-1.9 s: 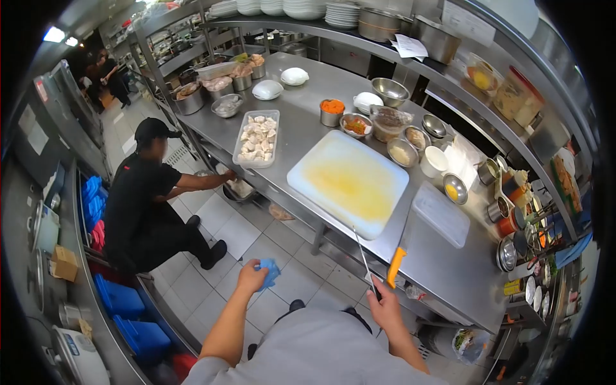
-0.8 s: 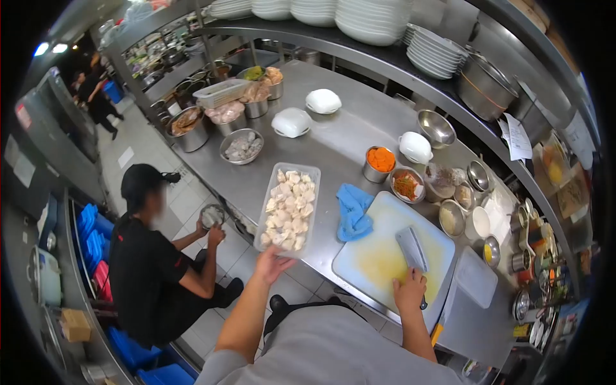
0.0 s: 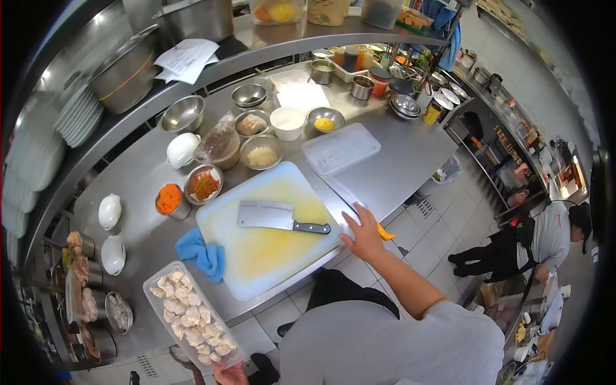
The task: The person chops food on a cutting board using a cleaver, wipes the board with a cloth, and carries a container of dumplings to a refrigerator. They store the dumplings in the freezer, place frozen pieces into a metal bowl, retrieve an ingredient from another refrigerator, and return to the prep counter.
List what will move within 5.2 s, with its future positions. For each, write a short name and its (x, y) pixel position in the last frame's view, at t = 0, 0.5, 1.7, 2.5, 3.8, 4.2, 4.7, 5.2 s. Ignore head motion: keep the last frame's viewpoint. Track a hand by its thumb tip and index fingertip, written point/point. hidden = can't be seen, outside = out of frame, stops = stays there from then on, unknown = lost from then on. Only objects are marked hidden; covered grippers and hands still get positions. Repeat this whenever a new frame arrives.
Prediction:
clear plastic container full of dumplings: (192, 316) (252, 277) (255, 349) outside hidden hidden hidden outside
small metal bowl: (405, 105) (405, 105) (305, 161) (200, 367) outside outside hidden hidden
left hand: (222, 361)/(211, 343) (287, 321)/(267, 304) (298, 367)/(276, 354) outside unknown
right hand: (342, 234)/(344, 212) (387, 130)/(392, 115) (321, 146)/(310, 145) (215, 376)/(204, 370) outside outside unknown

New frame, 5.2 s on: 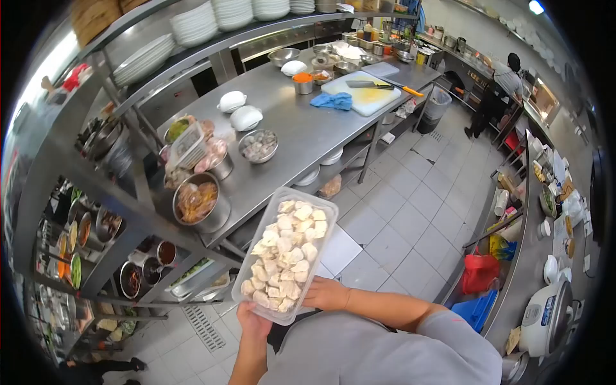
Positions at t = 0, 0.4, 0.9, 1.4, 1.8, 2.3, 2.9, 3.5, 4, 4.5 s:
clear plastic container full of dumplings: (285, 255) (333, 180) (331, 109) (326, 99) (334, 91) (335, 93) (340, 119) (360, 252) (331, 315) (253, 352)
small metal bowl: hidden hidden (336, 166) (345, 118) (345, 118) (345, 118) (345, 118) (325, 138) (318, 136) hidden
clear plastic lid: (380, 69) (380, 69) (380, 69) (380, 69) (379, 68) (393, 67) (340, 88) (312, 128) (312, 125) (317, 128)
left hand: (252, 301)/(260, 274) (294, 203)/(305, 190) (309, 122)/(316, 119) (330, 109)/(323, 109) (351, 98)/(336, 100) (353, 101)/(337, 104) (365, 133)/(347, 135) (388, 261)/(368, 264) (365, 315)/(343, 319) (288, 364)/(266, 361)
right hand: (308, 300)/(293, 298) (340, 225)/(331, 220) (348, 139)/(342, 136) (371, 75)/(371, 74) (379, 72)/(382, 77) (400, 71)/(399, 74) (354, 89)/(352, 92) (327, 130)/(324, 130) (322, 129)/(324, 119) (309, 152)/(312, 146)

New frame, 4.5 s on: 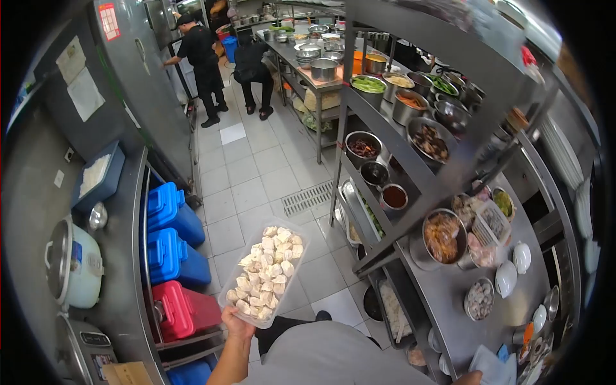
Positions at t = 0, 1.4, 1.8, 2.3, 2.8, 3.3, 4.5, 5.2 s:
clear plastic container full of dumplings: (265, 272) (197, 103) (192, 102) (197, 78) (180, 64) (173, 74) (224, 54) (222, 52)
small metal bowl: hidden hidden (256, 90) (247, 52) (213, 52) (230, 44) (250, 56) (246, 51)
clear plastic lid: (491, 367) (299, 165) (267, 92) (261, 53) (217, 57) (243, 47) (262, 60) (259, 56)
left hand: (235, 305)/(247, 282) (181, 111)/(188, 109) (180, 109)/(184, 109) (187, 82)/(192, 82) (173, 68)/(173, 69) (162, 75)/(163, 79) (209, 54)/(215, 56) (207, 52)/(214, 54)
right hand: (468, 364)/(473, 366) (301, 160)/(307, 159) (265, 92)/(267, 92) (252, 54)/(256, 55) (220, 51)/(221, 51) (235, 45)/(237, 46) (255, 55)/(256, 59) (257, 48)/(253, 51)

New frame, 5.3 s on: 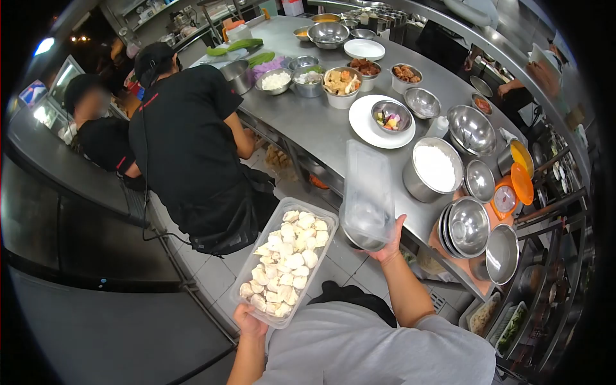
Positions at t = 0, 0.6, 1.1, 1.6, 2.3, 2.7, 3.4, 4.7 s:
clear plastic container full of dumplings: (285, 262) (299, 262) (261, 269) (247, 276) (244, 285) (248, 277) (243, 279) (243, 301)
small metal bowl: (365, 226) (375, 240) (359, 222) (393, 157) hidden hidden hidden hidden
clear plastic lid: (369, 193) (381, 189) (381, 189) (381, 189) hidden hidden hidden hidden
grey freezer door: (116, 332) (116, 332) (116, 332) (116, 332) (116, 332) (116, 332) (116, 332) outside
left hand: (249, 302)/(257, 276) (259, 298)/(269, 272) (228, 315)/(232, 286) (236, 320)/(233, 301) (234, 320)/(230, 305) outside outside (414, 378)/outside
right hand: (406, 213)/(369, 207) (402, 242)/(374, 232) (374, 225)/(374, 217) (399, 172)/(414, 170) (256, 267)/(250, 268) (262, 268)/(253, 263) (252, 275)/(240, 275) (237, 282)/(238, 293)

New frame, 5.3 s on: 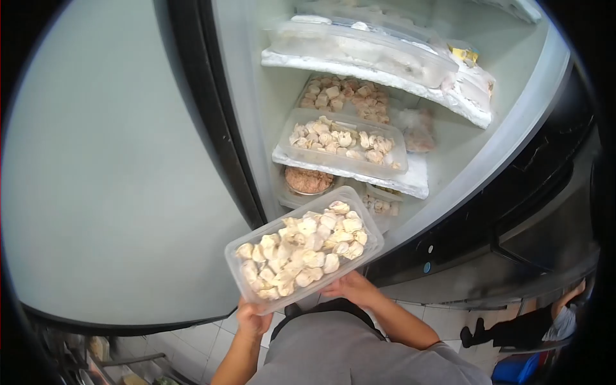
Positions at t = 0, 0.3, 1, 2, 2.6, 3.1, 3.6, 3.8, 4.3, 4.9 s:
clear plastic container full of dumplings: (304, 249) (296, 242) (335, 223) (344, 139) stops
clear plastic container partly filled with frozen dumplings: (343, 143) (343, 143) (372, 172) (369, 179) (355, 191) (331, 211) (336, 209) stops
handful of frozen dumplings: hidden hidden hidden hidden (398, 152) (368, 182) (384, 121) (376, 133) (381, 140) (381, 140)
left hand: (262, 306)/(267, 270) (256, 300)/(266, 269) (264, 238)/(284, 216) (285, 163)/(300, 156) (296, 224)/(297, 198) (293, 229)/(293, 206) (293, 230)/(291, 206) (291, 230)/(289, 208) (289, 227)/(296, 207) (291, 224)/(299, 205)
right hand: (336, 269)/(327, 260) (376, 200)/(391, 179) (423, 215)/(446, 206) (412, 211)/(424, 202) (419, 197)/(419, 174) (374, 184)/(365, 159) (393, 117)/(392, 112) (381, 132)/(386, 118) (348, 226)/(328, 197) (354, 225)/(331, 204)

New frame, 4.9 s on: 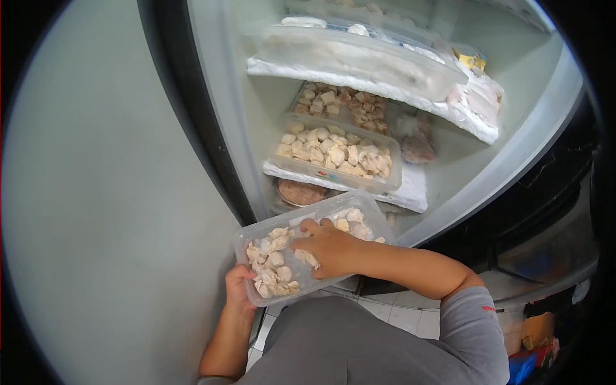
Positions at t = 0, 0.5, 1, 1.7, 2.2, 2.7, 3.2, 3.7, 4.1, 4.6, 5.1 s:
clear plastic container partly filled with frozen dumplings: (314, 247) (317, 245) (317, 247) (330, 249) (328, 246) (327, 244) (325, 247) (326, 252) (325, 248) stops
handful of frozen dumplings: (308, 252) (298, 140) (305, 140) stops
handful of frozen dumplings: (271, 263) (271, 263) (271, 263) (281, 263) (288, 251) (344, 151) (359, 148) (359, 148) (359, 148) (359, 148) hidden
handful of frozen dumplings: hidden (366, 234) (366, 234) (366, 234) (366, 234) (366, 234) (366, 234) (364, 257) (363, 263) (364, 213) (351, 122)
left hand: (249, 269)/(265, 244) (248, 264)/(263, 238) (249, 253)/(266, 239) (267, 249)/(277, 231) (260, 249)/(269, 227) (255, 249)/(264, 226) (256, 252)/(266, 228) (254, 253)/(265, 229) (255, 252)/(265, 230) (249, 252)/(261, 229) (253, 255)/(261, 228)
right hand: (318, 272)/(295, 247) (298, 161)/(293, 124) (281, 286)/(251, 259) (297, 281)/(273, 247) (301, 263)/(282, 232) (348, 165)/(339, 134) (358, 148)/(364, 130) (362, 291)/(353, 258) (364, 290)/(356, 262) (355, 238)/(356, 215) (339, 130)/(345, 115)

